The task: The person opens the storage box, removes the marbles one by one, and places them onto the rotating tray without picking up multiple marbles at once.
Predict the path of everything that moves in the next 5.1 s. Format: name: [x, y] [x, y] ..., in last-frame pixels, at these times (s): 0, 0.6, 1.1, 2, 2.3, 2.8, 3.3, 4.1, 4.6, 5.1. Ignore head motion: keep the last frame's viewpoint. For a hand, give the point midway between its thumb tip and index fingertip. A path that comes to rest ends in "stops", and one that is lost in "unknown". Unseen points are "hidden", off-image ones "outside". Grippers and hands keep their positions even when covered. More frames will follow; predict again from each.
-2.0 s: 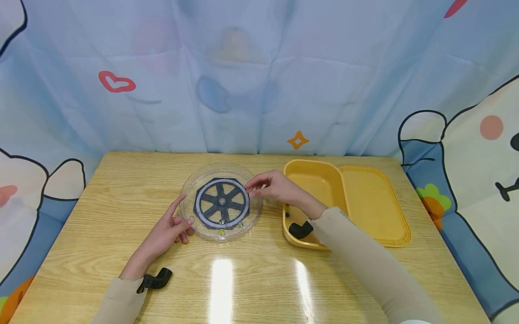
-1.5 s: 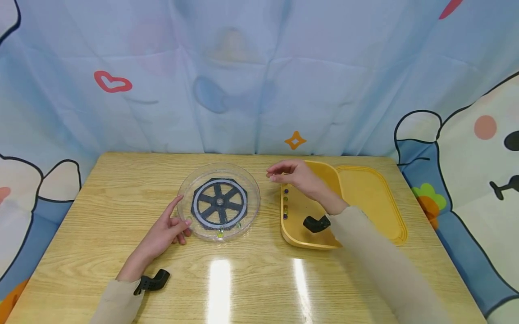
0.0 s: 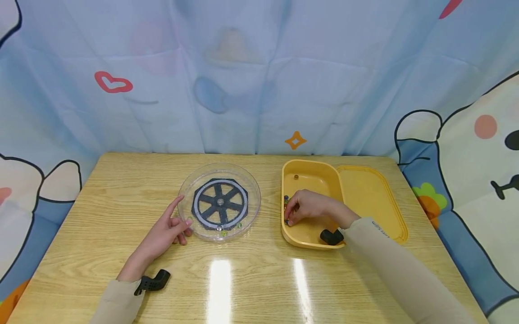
blue glass marble: [286, 221] [289, 220] [290, 201] [256, 190] [244, 190] [234, 196] [229, 226] stops
right hand: [301, 220] [302, 218] [303, 201] [270, 189] [259, 190] [250, 195] [263, 190] [300, 203] [300, 215] [302, 222]

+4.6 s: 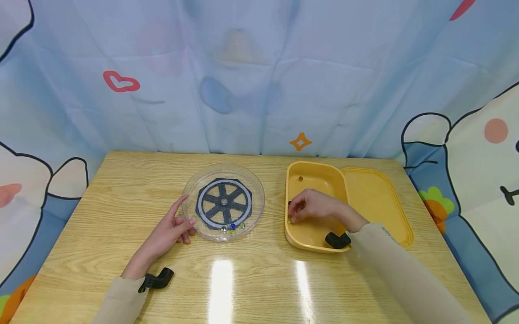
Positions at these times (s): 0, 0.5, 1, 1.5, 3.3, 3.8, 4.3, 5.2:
yellow glass marble: hidden hidden hidden hidden [291, 192] [265, 187] [251, 193] [240, 229]
right hand: [304, 217] [305, 224] [307, 233] [305, 226] [305, 194] [281, 188] [267, 194] [293, 189]

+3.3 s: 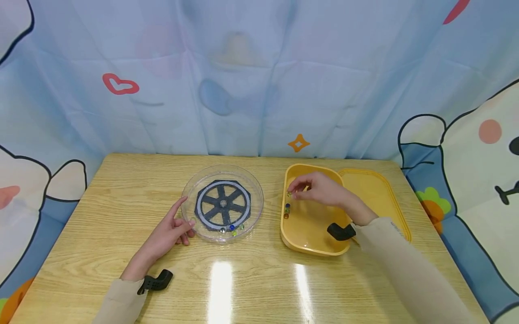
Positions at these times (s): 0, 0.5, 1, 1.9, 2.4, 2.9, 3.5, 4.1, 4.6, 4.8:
yellow glass marble: [289, 193] [264, 189] [250, 194] [239, 231] stops
amber glass marble: [299, 180] [299, 180] [299, 180] [299, 180] [299, 180] [299, 180] [286, 185] stops
right hand: [303, 195] [280, 189] [265, 195] [292, 190] [308, 184] [309, 181] [299, 184] [295, 189] [297, 187] [297, 186]

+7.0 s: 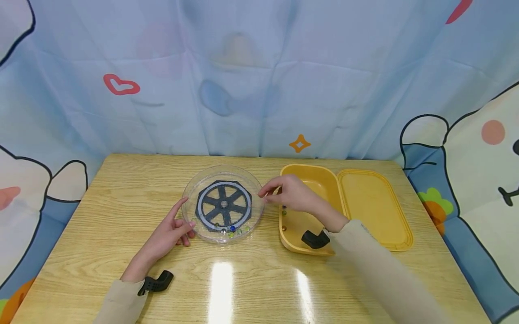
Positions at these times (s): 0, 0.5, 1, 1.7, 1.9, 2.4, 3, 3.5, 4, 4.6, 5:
red glass marble: [285, 229] [285, 229] [285, 229] [284, 227] [286, 226] [289, 219] [283, 198] [264, 193] [248, 197] [218, 205] [218, 205]
right hand: [276, 198] [301, 208] [301, 223] [299, 227] [299, 227] [303, 217] [296, 199] [278, 193] [262, 199] [259, 201] [269, 193]

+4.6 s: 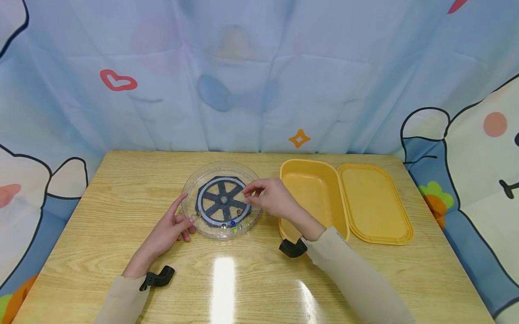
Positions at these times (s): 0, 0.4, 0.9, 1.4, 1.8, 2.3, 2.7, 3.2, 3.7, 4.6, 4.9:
blue glass marble: [284, 202] [284, 202] [284, 202] [284, 202] [284, 202] [284, 201] [285, 200] [286, 189] [273, 183] [229, 209] [238, 212]
right hand: [259, 197] [268, 189] [291, 182] [298, 193] [298, 199] [298, 200] [298, 199] [300, 188] [286, 183] [245, 206] [262, 196]

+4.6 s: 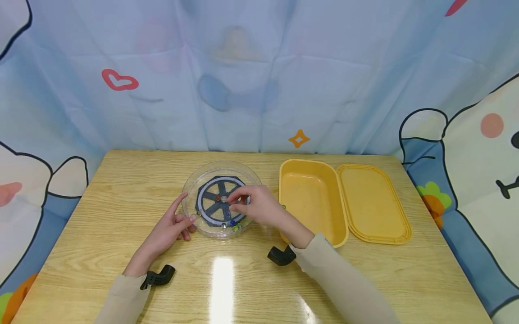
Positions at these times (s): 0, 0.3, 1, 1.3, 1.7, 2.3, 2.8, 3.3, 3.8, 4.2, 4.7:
green glass marble: [284, 207] [284, 207] [284, 207] [284, 207] [283, 206] [285, 206] [285, 185] [262, 184] [235, 193] [232, 197] [226, 212]
right hand: [245, 205] [262, 195] [299, 189] [297, 201] [296, 207] [297, 204] [297, 187] [275, 186] [251, 195] stops

